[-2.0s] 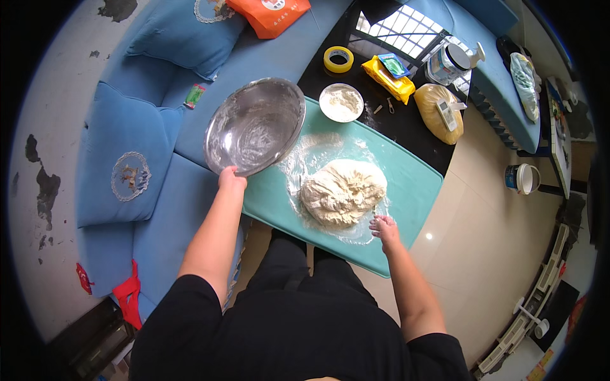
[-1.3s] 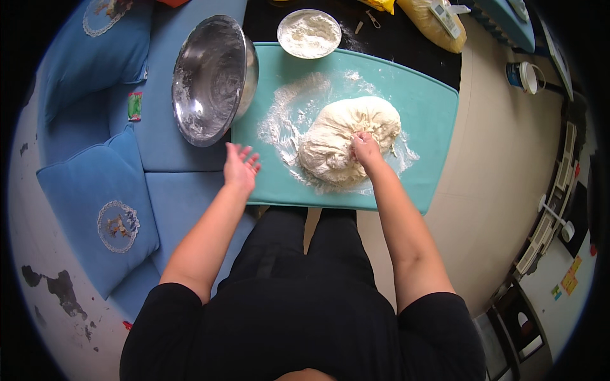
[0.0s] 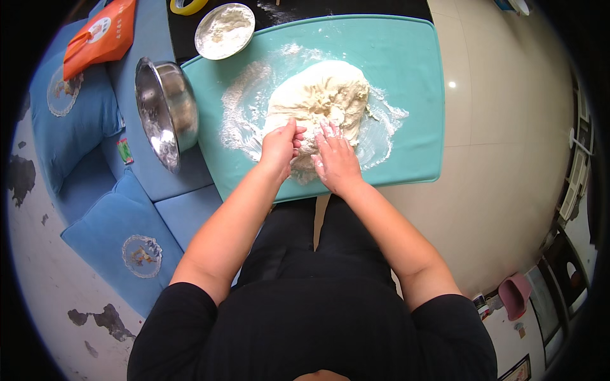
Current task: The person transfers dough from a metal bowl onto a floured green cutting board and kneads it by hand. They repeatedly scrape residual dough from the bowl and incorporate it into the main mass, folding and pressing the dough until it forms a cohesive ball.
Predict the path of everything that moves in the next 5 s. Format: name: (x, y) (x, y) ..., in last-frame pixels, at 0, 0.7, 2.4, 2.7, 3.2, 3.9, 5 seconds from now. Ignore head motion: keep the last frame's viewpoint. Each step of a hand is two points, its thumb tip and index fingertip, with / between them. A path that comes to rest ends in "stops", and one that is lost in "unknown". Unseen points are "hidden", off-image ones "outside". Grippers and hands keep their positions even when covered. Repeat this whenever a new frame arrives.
lump of white dough: (316, 112) (316, 112) (316, 112) (316, 112) (319, 116) (308, 126) (301, 128)
left hand: (298, 124)/(301, 127) (305, 116)/(307, 126) (320, 118)/(316, 123) (324, 126)/(315, 131) (285, 106)/(282, 94) (292, 151)/(298, 132) (306, 130)/(307, 120)
right hand: (315, 157)/(317, 136) (305, 167)/(302, 146) (330, 135)/(318, 119) (326, 140)/(320, 127) (356, 74)/(364, 66) (322, 154)/(317, 118) (302, 194)/(301, 171)

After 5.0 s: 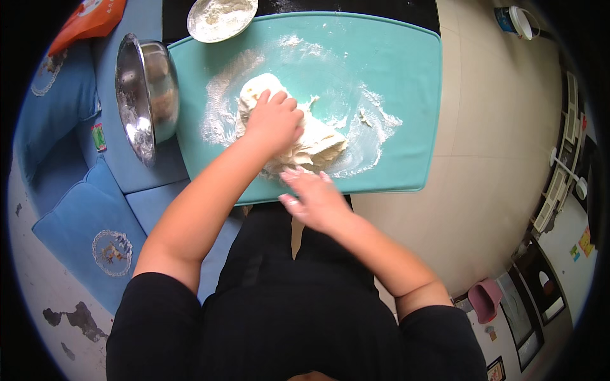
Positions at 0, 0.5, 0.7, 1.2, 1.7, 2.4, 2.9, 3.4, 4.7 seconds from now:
lump of white dough: (289, 127) (274, 132) (269, 123) (262, 133) (260, 134) (260, 135) (259, 136) (257, 136) (253, 137)
left hand: (296, 130)/(297, 119) (256, 176)/(264, 156) (290, 167)/(296, 146) (273, 177)/(273, 161) (253, 181)/(254, 170) (292, 99)/(284, 91) (289, 107)/(289, 111) (291, 98)/(293, 97) (270, 138)/(266, 137)
right hand: (287, 199)/(287, 174) (330, 132)/(344, 118) (307, 141)/(313, 131) (245, 37)/(240, 28) (240, 15)/(242, 11) (351, 103)/(345, 104) (370, 108)/(366, 108) (373, 110)/(370, 108) (387, 124)/(381, 118)

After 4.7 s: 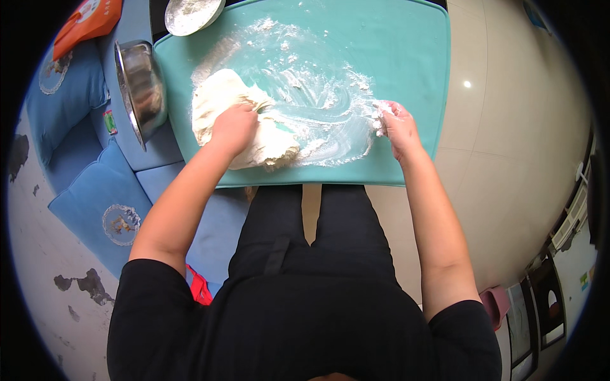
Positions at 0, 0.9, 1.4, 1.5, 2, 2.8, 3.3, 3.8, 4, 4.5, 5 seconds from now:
lump of white dough: (240, 122) (243, 121) (226, 128) (225, 128) (232, 125) (275, 74) (274, 51) (268, 56) (268, 56) (268, 56) (257, 55)
left hand: (254, 123)/(251, 123) (288, 151)/(277, 130) (215, 161)/(217, 149) (208, 157)/(211, 146) (214, 163)/(197, 157) (236, 111)/(245, 106) (226, 57)/(244, 54) (222, 111)/(230, 108) (225, 131)/(231, 132) (243, 132)/(239, 130) (277, 123)/(273, 102)
right hand: (381, 111)/(376, 104) (348, 105)/(343, 98) (313, 109)/(311, 102) (296, 113)/(295, 106) (276, 122)/(282, 116) (293, 89)/(267, 94) (283, 129)/(275, 110) (285, 133)/(281, 127) (299, 115)/(295, 112) (298, 116)/(292, 113) (271, 82)/(272, 67)

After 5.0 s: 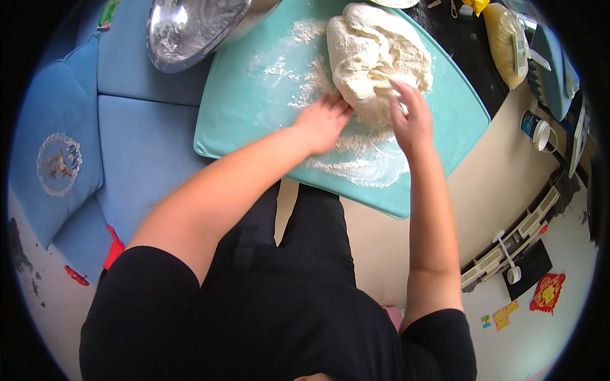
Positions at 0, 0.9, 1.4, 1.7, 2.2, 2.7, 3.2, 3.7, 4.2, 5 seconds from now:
lump of white dough: (378, 63) (375, 115) (357, 90) (367, 93) (356, 110) (357, 98) (359, 103) (347, 134) (359, 97) (357, 105)
left hand: (339, 126)/(351, 106) (352, 146)/(341, 122) (347, 105)/(349, 101) (356, 129)/(356, 107) (364, 99)/(359, 74) (346, 87)/(354, 79) (371, 63)/(363, 34) (330, 149)/(342, 144) (352, 88)/(364, 75) (335, 133)/(329, 104)
right hand: (387, 102)/(392, 88) (403, 185)/(418, 152) (369, 113)/(368, 109) (396, 131)/(389, 117) (379, 116)/(383, 96) (376, 98)/(373, 84) (411, 75)/(417, 70) (360, 163)/(359, 156) (388, 107)/(387, 95) (356, 143)/(364, 130)

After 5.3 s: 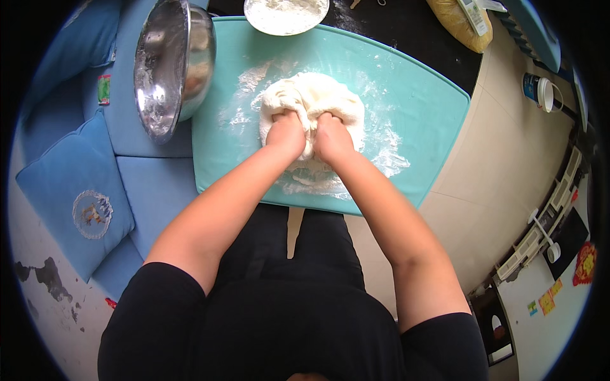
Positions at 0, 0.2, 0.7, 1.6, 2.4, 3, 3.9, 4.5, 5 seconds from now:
lump of white dough: (312, 116) (313, 113) (314, 120) (309, 111) (310, 127) (309, 130) (303, 136) (300, 134) (312, 174)
left hand: (299, 130)/(285, 111) (300, 124)/(284, 103) (270, 87)/(260, 75) (298, 94)/(290, 71) (284, 130)/(291, 105) (269, 152)/(263, 122) (312, 163)/(310, 141) (308, 136)/(310, 122) (258, 97)/(249, 74)
right hand: (321, 132)/(323, 122) (323, 115)/(324, 111) (371, 99)/(375, 94) (315, 102)/(333, 76) (326, 147)/(324, 113) (343, 153)/(363, 121) (302, 196)/(322, 172) (284, 89)/(296, 60) (320, 223)/(312, 212)

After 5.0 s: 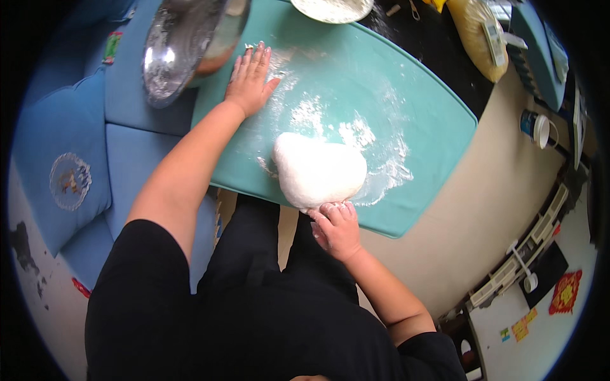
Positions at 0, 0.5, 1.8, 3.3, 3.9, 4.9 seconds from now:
large steel mixing bowl: (193, 40) (193, 40) (424, 60) (453, 99) stops
lump of white dough: (319, 171) (323, 170) (330, 169) (315, 121) (313, 164) (319, 162)
left hand: (279, 80)/(276, 55) (323, 200)/(337, 165) (360, 149)/(361, 141) (293, 91)/(312, 57) (292, 186)/(309, 152) (305, 184)/(315, 146)
right hand: (320, 225)/(314, 211) (405, 164)/(412, 157) (433, 153)/(423, 140) (322, 99)/(331, 69) (314, 189)/(332, 154) (316, 190)/(338, 156)

